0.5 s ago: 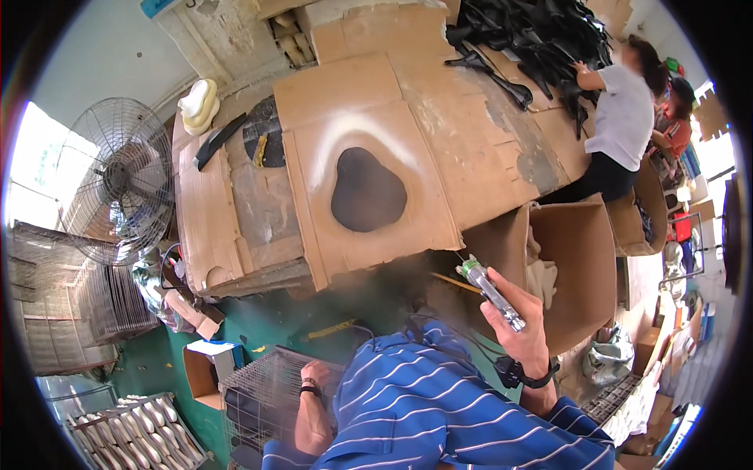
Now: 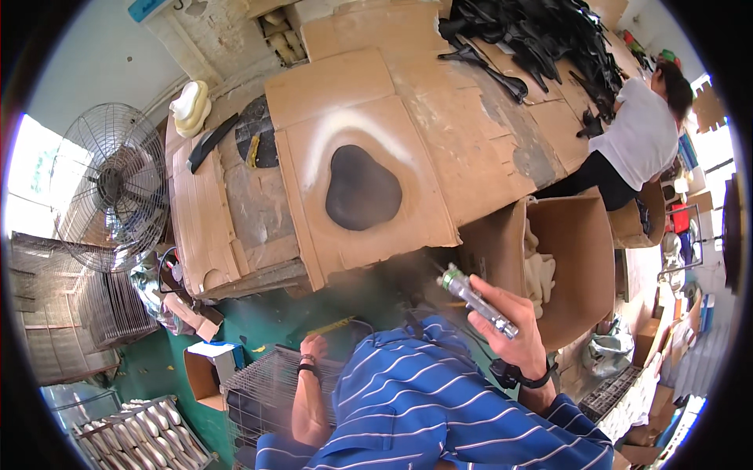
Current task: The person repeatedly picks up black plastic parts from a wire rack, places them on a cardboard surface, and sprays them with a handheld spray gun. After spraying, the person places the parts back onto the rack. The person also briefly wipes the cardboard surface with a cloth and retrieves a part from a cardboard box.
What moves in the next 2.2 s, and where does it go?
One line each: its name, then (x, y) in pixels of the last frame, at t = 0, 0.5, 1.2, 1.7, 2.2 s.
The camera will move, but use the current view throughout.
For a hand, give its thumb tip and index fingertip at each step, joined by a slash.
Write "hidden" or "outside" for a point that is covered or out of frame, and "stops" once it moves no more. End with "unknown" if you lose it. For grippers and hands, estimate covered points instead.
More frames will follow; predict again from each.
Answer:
silver spray gun: (476, 301) (495, 307) (531, 285) (509, 251) (472, 250)
black saddle-shaped part: (361, 190) (361, 190) (385, 170) (384, 166) (318, 99)
left hand: (316, 337)/(318, 332) (321, 332)/(322, 329) (343, 221)/(334, 215) (335, 191)/(336, 192) (278, 174)/(280, 162)
right hand: (475, 318)/(477, 280) (493, 323)/(493, 286) (525, 301)/(529, 265) (507, 268)/(505, 231) (473, 266)/(462, 232)

